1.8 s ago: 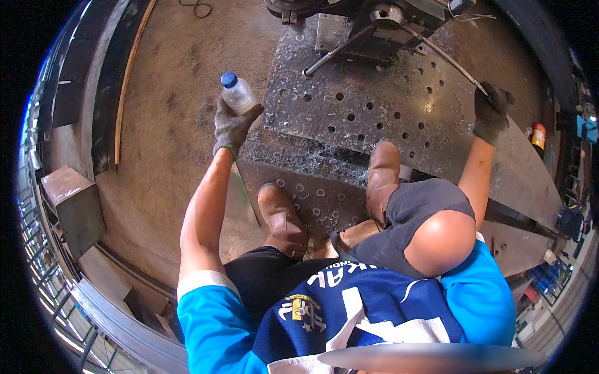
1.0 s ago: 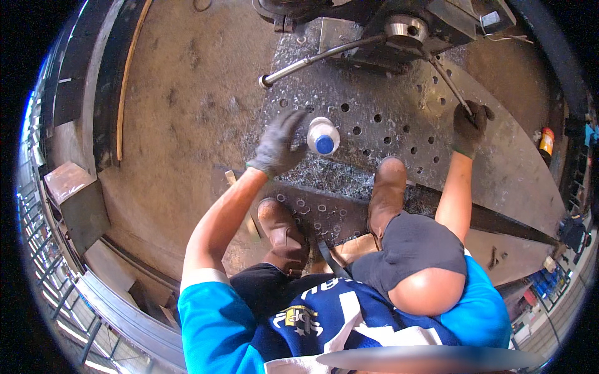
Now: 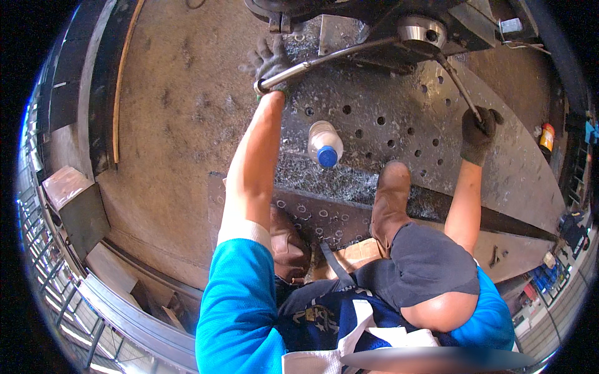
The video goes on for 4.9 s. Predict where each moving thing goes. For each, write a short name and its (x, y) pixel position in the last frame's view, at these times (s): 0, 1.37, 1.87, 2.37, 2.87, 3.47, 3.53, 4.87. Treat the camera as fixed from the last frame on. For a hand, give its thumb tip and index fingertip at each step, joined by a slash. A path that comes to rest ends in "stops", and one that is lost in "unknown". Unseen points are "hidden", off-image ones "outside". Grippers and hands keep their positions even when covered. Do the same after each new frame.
clear plastic bottle with blue cap: (325, 144) (327, 139) (355, 150) (347, 152) (348, 152) (279, 167) (265, 168) (329, 135)
metal drill feed handle: (421, 35) (393, 19) (400, 19) (409, 14) (403, 12) (404, 16) (408, 22) (405, 22)
left hand: (295, 56)/(281, 35) (341, 157)/(317, 114) (365, 166)/(349, 126) (334, 172)/(320, 124) (357, 168)/(338, 122) (299, 171)/(281, 136) (284, 168)/(268, 136) (166, 70)/(191, 60)
right hand: (494, 115)/(499, 125) (484, 110)/(483, 115) (489, 111)/(487, 118) (503, 113)/(508, 111) (531, 110)/(537, 116) unknown

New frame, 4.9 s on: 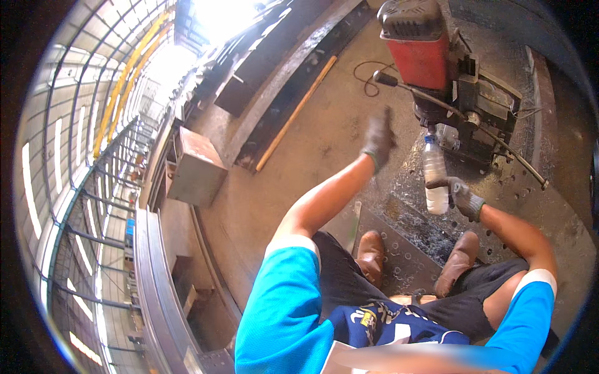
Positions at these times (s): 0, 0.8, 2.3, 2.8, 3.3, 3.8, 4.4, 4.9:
clear plastic bottle with blue cap: (434, 175) (449, 191) (445, 178) (448, 182) stops
left hand: (387, 107)/(390, 113) (396, 90)/(386, 86) (394, 86)/(384, 90) stops
right hand: (441, 185)/(430, 188) (449, 194)/(442, 188) (444, 175)/(441, 177) stops

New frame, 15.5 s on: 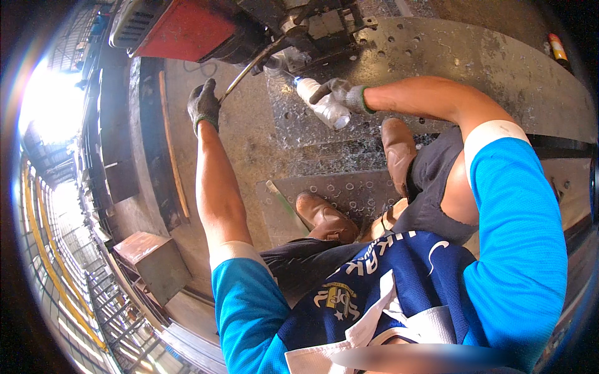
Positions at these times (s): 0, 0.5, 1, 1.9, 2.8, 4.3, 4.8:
flat green metal strip: (285, 203) (285, 203) (285, 203) (285, 203) (285, 203) (282, 107) (268, 181)
left hand: (211, 81)/(210, 87) (211, 81)/(211, 86) (213, 80)/(214, 86) (214, 77)/(212, 84) (291, 210)/(283, 211) (281, 127)/(281, 122) (257, 194)/(257, 190)
right hand: (313, 99)/(315, 100) (311, 101)/(311, 105) (311, 103)/(309, 107) (327, 88)/(316, 99) (338, 92)/(334, 105) (325, 98)/(324, 106) (332, 100)/(325, 106)

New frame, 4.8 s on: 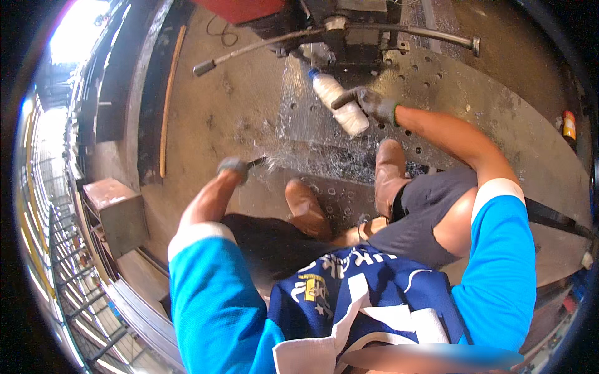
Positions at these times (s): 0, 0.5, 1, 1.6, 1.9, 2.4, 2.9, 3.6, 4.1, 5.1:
clear plastic bottle with blue cap: (339, 103) (334, 102) (335, 99) (330, 96) (330, 95) stops
flat green metal strip: (256, 163) (248, 168) (269, 201) stops
left hand: (241, 173)/(242, 169) (250, 187)/(248, 189) (245, 175)/(223, 167) (228, 69)/(222, 61) (237, 81)/(233, 77) (247, 79)/(238, 78) (248, 79)/(240, 77) (249, 80)/(242, 77) (250, 80)/(244, 78) (254, 80)/(247, 79)
right hand: (343, 105)/(335, 107) (338, 104)/(330, 110) (333, 92)/(324, 99) (321, 93)/(317, 94) (320, 91)/(315, 91) (315, 89)/(315, 91) (316, 89)/(315, 90) (319, 86)/(316, 87) (318, 84)/(318, 84) (318, 82)/(312, 86)

